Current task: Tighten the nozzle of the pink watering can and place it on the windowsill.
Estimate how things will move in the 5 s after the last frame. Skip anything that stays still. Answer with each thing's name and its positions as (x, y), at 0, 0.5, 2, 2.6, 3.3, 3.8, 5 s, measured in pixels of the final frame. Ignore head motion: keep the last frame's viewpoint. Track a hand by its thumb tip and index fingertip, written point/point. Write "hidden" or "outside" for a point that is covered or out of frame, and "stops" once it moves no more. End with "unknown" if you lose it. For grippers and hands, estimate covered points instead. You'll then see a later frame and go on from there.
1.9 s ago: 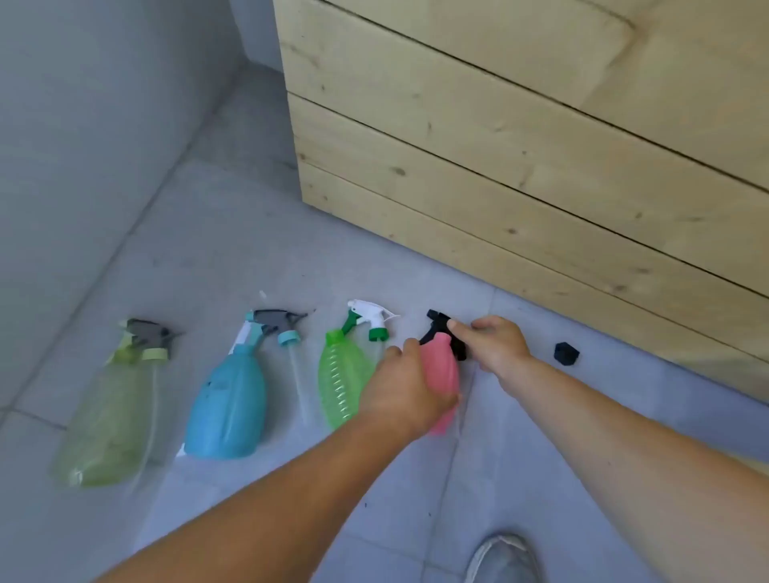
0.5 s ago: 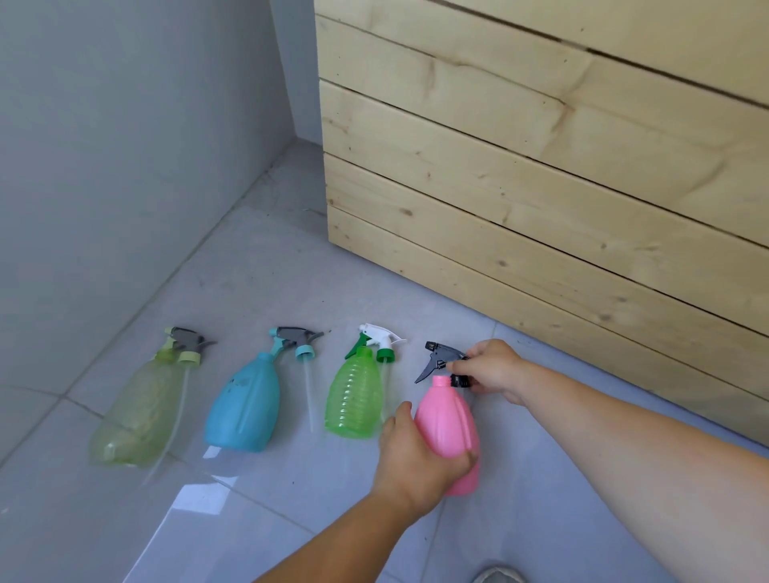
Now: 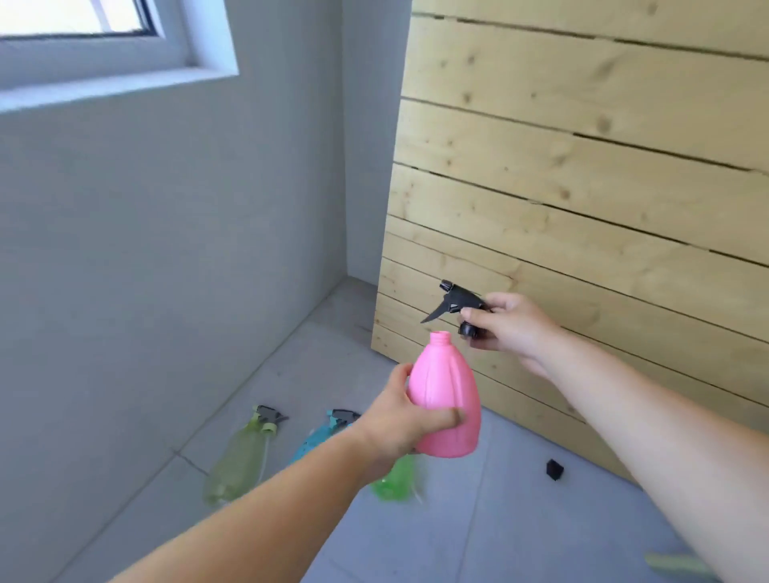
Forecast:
pink spray bottle: (445, 397) (304, 394) (306, 424) (312, 417) (314, 424) (335, 418) (342, 390)
black spray nozzle: (460, 302) (474, 43) (344, 270) (350, 276) (348, 291) (332, 281) (326, 228)
left hand: (462, 421)/(431, 370) (304, 449)/(293, 347) (277, 422)/(336, 384) (297, 425)/(327, 366) (312, 436)/(327, 373) (337, 415)/(345, 394) (355, 421)/(352, 341)
right hand: (461, 316)/(464, 309) (467, 136)/(462, 120) (376, 334)/(351, 286) (379, 337)/(355, 292) (364, 340)/(353, 307) (361, 318)/(352, 303) (366, 262)/(345, 270)

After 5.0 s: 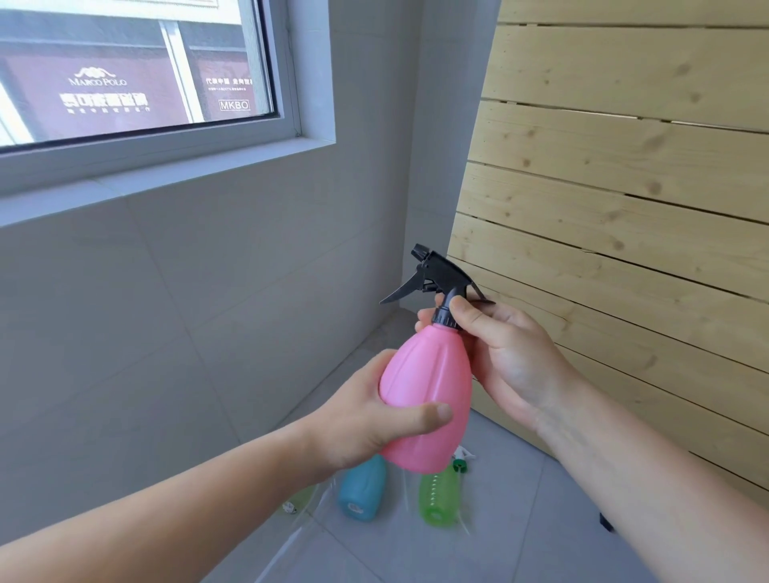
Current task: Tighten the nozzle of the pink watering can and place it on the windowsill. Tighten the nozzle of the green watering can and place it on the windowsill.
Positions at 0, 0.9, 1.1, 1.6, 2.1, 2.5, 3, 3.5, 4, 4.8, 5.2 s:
pink spray bottle: (425, 399) (294, 201) (261, 122) (246, 111) stops
black spray nozzle: (440, 276) (267, 87) (226, 2) (220, 14) (220, 23) (230, 43) stops
green ribbed spray bottle: (440, 496) (440, 496) (440, 496) (440, 496) (440, 496) (440, 496) (440, 496) (440, 496) (445, 492) (413, 396) (390, 400)
white and green spray nozzle: (463, 457) (463, 457) (463, 457) (463, 457) (463, 457) (463, 457) (463, 457) (463, 457) (454, 451) (518, 267) (550, 242)
left hand: (447, 416)/(434, 361) (283, 189)/(274, 168) (257, 119)/(227, 89) (247, 105)/(216, 78) (249, 117)/(214, 89) (215, 135)/(201, 105) (375, 357)/(368, 347) (451, 470)/(425, 459) (460, 485)/(434, 474) (426, 410)/(408, 375) (398, 432)/(383, 370)
right hand: (451, 300)/(431, 304) (310, 221)/(313, 172) (269, 136)/(276, 97) (254, 115)/(257, 90) (258, 128)/(272, 102) (296, 147)/(313, 132) (430, 358)/(430, 358) (456, 449)/(462, 449) (450, 457)/(460, 457) (517, 272)/(512, 278) (546, 249)/(533, 251)

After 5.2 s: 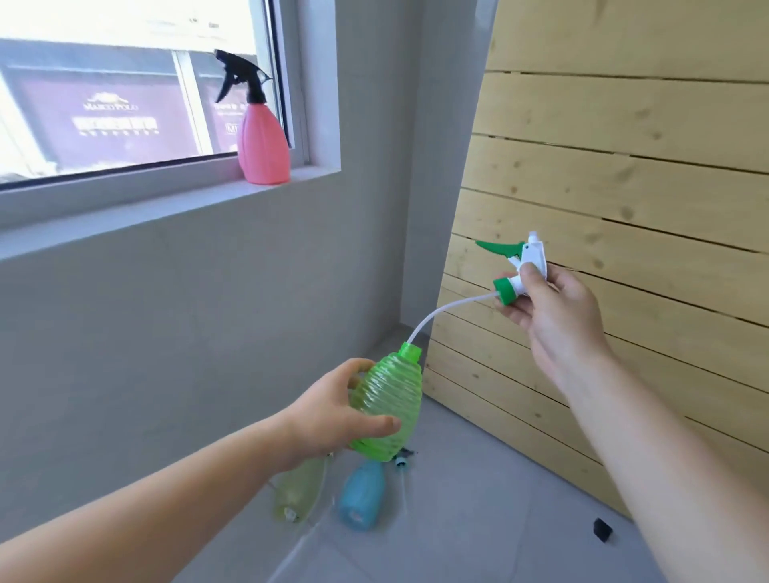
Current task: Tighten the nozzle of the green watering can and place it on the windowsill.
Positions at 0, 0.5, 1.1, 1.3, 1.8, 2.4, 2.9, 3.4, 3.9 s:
green ribbed spray bottle: (389, 404) (400, 407) (408, 417) (409, 418) (414, 422) (411, 416) (402, 417) (416, 402) (406, 390)
white and green spray nozzle: (529, 261) (439, 313) (445, 318) (449, 315) (454, 320) (453, 324) (447, 331) (446, 305) (431, 300)
left hand: (396, 429)/(383, 375) (405, 428)/(399, 371) (404, 425)/(419, 393) (405, 422)/(424, 397) (413, 415)/(435, 405) (434, 414)/(428, 392) (425, 420)/(418, 389) (427, 406)/(421, 378) (431, 405)/(402, 374)
right hand: (525, 267)/(515, 268) (441, 321)/(430, 322) (440, 347)/(426, 325) (443, 345)/(431, 321) (449, 352)/(432, 323) (428, 339)/(429, 337) (424, 358)/(422, 343) (442, 332)/(427, 324) (426, 330)/(417, 323)

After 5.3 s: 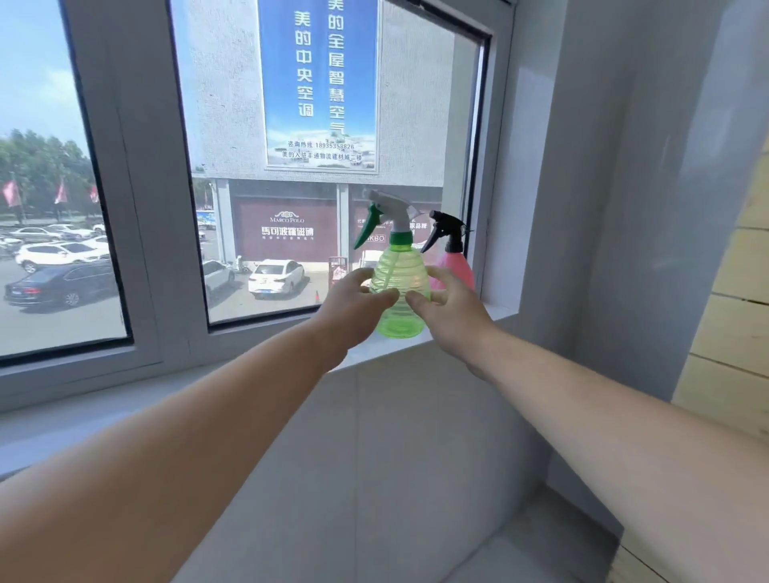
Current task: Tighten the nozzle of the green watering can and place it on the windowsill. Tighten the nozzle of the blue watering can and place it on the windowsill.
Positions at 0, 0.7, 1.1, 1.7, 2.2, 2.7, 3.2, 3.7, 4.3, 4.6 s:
white and green spray nozzle: (390, 212) (391, 231) (393, 239) stops
left hand: (408, 292)/(383, 276) (394, 291)/(375, 277) (390, 297)/(354, 278) (519, 523)/(497, 501) outside outside outside outside outside outside
right hand: (405, 291)/(419, 264) (404, 292)/(418, 272) (429, 300)/(436, 288) (571, 548)/(573, 557) outside outside outside outside outside outside

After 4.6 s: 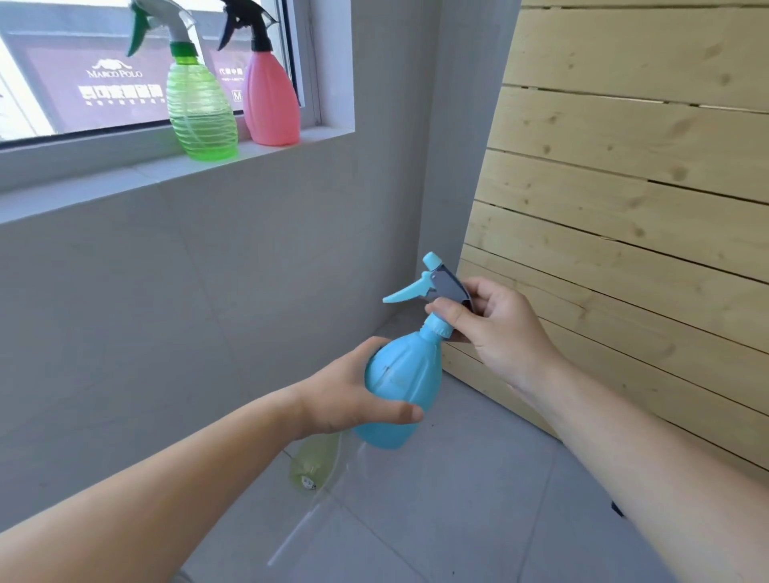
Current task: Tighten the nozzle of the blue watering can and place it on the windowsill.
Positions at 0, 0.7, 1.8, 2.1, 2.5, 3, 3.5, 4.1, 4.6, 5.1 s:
blue spray bottle: (400, 387) (407, 391) (411, 393) (418, 397) (425, 397) (425, 397) (428, 396) (424, 390) (417, 390) (393, 340)
grey and blue spray nozzle: (443, 286) (450, 282) (439, 289) (436, 287) (438, 286) (441, 289) (443, 288) (445, 272) (443, 280) (397, 228)
left hand: (418, 414)/(408, 355) (419, 403)/(424, 372) (440, 391)/(409, 372) (427, 388)/(417, 382) (421, 378)/(433, 385) (432, 385)/(443, 400) (435, 389)/(437, 387) (433, 374)/(449, 380) (443, 383)/(429, 373) (409, 328)/(398, 322)
right hand: (436, 304)/(436, 295) (448, 314)/(436, 288) (434, 312)/(429, 301) (436, 309)/(427, 301) (436, 306)/(428, 298) (439, 304)/(431, 299) (441, 304)/(433, 301) (454, 288)/(433, 285) (444, 300)/(435, 302) (424, 313)/(411, 309)

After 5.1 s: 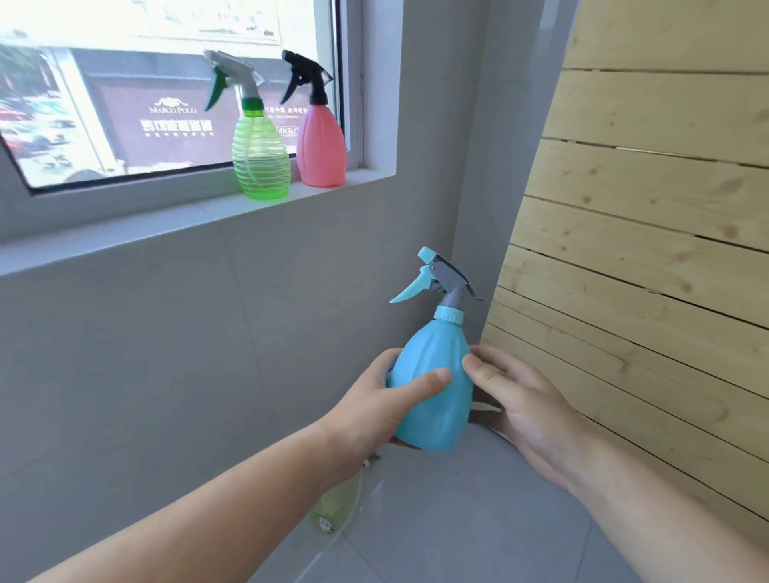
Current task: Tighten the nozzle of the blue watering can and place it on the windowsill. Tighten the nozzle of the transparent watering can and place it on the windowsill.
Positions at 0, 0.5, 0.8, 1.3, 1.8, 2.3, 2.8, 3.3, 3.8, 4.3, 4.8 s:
blue spray bottle: (431, 385) (272, 205) (187, 158) (187, 166) stops
grey and blue spray nozzle: (443, 275) (247, 73) (131, 28) (136, 59) stops
transparent yellowish spray bottle: (335, 505) (335, 505) (335, 505) (335, 505) (335, 505) (335, 505) (335, 505) (338, 489) (339, 490) (390, 428) (417, 420)
grey and pale green spray nozzle: (370, 459) (370, 459) (370, 459) (370, 459) (370, 459) (370, 459) (370, 459) (364, 451) (371, 448) (478, 349) (635, 266)
left hand: (450, 374)/(436, 366) (236, 192)/(251, 180) (147, 132)/(153, 141) (152, 151)/(154, 154) (145, 145)/(126, 139) (259, 291)/(250, 299) (344, 457)/(324, 452) (347, 486)/(326, 487) (346, 485)/(329, 483) (394, 447)/(383, 426) (422, 453)/(407, 407)
right hand: (464, 359)/(449, 353) (270, 210)/(281, 165) (173, 148)/(197, 119) (176, 158)/(193, 124) (189, 167)/(214, 128) (317, 296)/(325, 286) (365, 439)/(375, 440) (353, 451)/(372, 444) (364, 453)/(370, 452) (471, 359)/(471, 359) (628, 284)/(623, 280)

